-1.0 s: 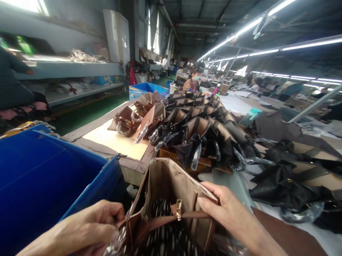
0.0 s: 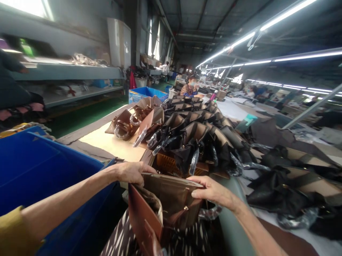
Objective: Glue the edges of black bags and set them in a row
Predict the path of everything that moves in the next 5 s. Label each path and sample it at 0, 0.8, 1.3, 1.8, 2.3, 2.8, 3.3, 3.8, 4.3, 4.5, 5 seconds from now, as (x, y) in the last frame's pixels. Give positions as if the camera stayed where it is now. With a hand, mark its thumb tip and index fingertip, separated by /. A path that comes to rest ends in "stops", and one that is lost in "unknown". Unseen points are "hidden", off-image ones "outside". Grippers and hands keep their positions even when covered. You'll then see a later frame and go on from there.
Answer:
brown handbag with tan lining: (163, 210) (170, 205) (167, 205) (167, 204) (169, 202) (167, 203) (166, 204) (164, 206) (163, 209) stops
left hand: (142, 188)/(160, 183) (160, 182)/(170, 182) (162, 180)/(167, 181) (163, 180)/(168, 184) (164, 180)/(168, 183) (164, 179)/(168, 183) (162, 181)/(167, 184) (162, 178)/(161, 184) (154, 180)/(155, 182) (155, 177)/(154, 183) (157, 176)/(155, 184)
right hand: (194, 195)/(183, 186) (193, 183)/(191, 186) (192, 181)/(190, 182) (189, 185)/(189, 182) (190, 179)/(191, 184) (186, 178)/(187, 180) (176, 178)/(178, 181) (167, 176)/(167, 180) (168, 175)/(170, 183) (167, 176)/(168, 180) (165, 177)/(165, 182)

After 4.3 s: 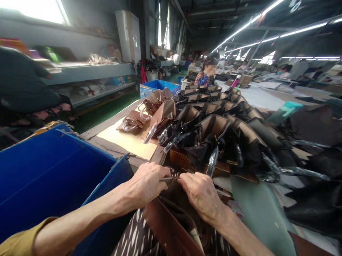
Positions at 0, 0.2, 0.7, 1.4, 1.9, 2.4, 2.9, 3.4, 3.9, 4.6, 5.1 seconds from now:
brown handbag with tan lining: (174, 220) (175, 223) (175, 223) (192, 219) (178, 211) (166, 232) (167, 226) (167, 225) (166, 224) (167, 223) (167, 221)
left hand: (163, 185)/(165, 186) (165, 181)/(164, 188) (167, 180)/(165, 188) (159, 161)/(159, 165) (167, 214)/(163, 162) (152, 198)/(167, 191) (177, 189)/(182, 190) (180, 187)/(181, 193) (182, 188)/(181, 193) (163, 208)/(165, 202) unknown
right hand: (180, 180)/(182, 188) (179, 181)/(180, 185) (176, 181)/(177, 186) (184, 173)/(188, 181) (199, 182)/(207, 187) (196, 206)/(209, 213) (195, 202)/(201, 209) (192, 196)/(196, 196) (187, 188)/(187, 196) (176, 189)/(175, 194) (174, 185)/(181, 194)

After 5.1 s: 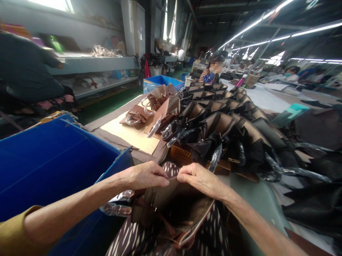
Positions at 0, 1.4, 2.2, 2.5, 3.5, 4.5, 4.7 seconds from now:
brown handbag with tan lining: (171, 210) (165, 212) (165, 220) (165, 223) (176, 215) (204, 200) (183, 189)
right hand: (178, 178)/(184, 187) (171, 179)/(182, 190) (167, 185)/(177, 198) (166, 188)/(177, 203) (201, 190)/(209, 202) (230, 172)/(220, 155) (219, 176)/(212, 162)

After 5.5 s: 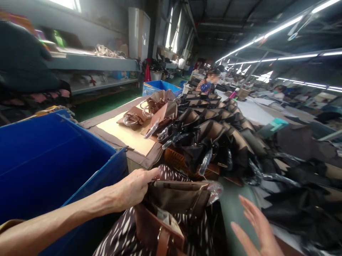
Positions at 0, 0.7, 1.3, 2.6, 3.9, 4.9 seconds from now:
brown handbag with tan lining: (171, 212) (173, 211) (171, 209) (172, 206) (169, 197) (163, 200)
left hand: (142, 188)/(157, 187) (144, 178)/(164, 180) (149, 182)/(170, 183) (163, 183)/(167, 179) (168, 177)/(168, 180) (168, 179)/(166, 187)

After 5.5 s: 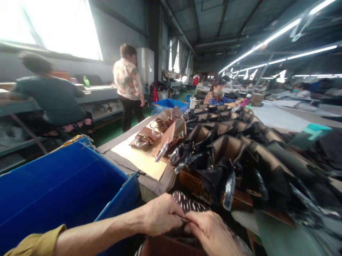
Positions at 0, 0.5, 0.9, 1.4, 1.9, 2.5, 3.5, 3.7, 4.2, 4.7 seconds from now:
brown handbag with tan lining: (171, 244) (180, 233) (182, 247) outside outside outside outside outside outside (186, 222)
left hand: (180, 224)/(173, 230) (175, 232)/(174, 240) outside/(182, 232) (196, 223)/(188, 189) (172, 207)/(189, 212) (180, 225)/(201, 234) (183, 220)/(196, 223) (184, 218)/(189, 225) (184, 217)/(184, 225) (183, 236)/(187, 220)

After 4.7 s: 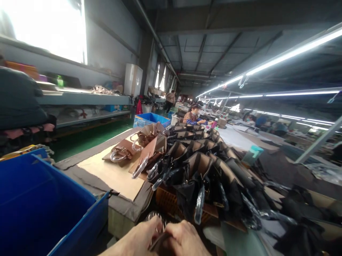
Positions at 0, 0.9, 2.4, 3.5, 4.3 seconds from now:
brown handbag with tan lining: (160, 245) outside outside outside outside
left hand: outside/(162, 242) (129, 227)/(142, 218) (160, 227)/(160, 233) (164, 224)/(152, 233) (165, 228)/(156, 235)
right hand: (172, 241)/(165, 244) (173, 233)/(177, 246) (171, 230)/(176, 246) (172, 223)/(184, 239) (169, 226)/(168, 240)

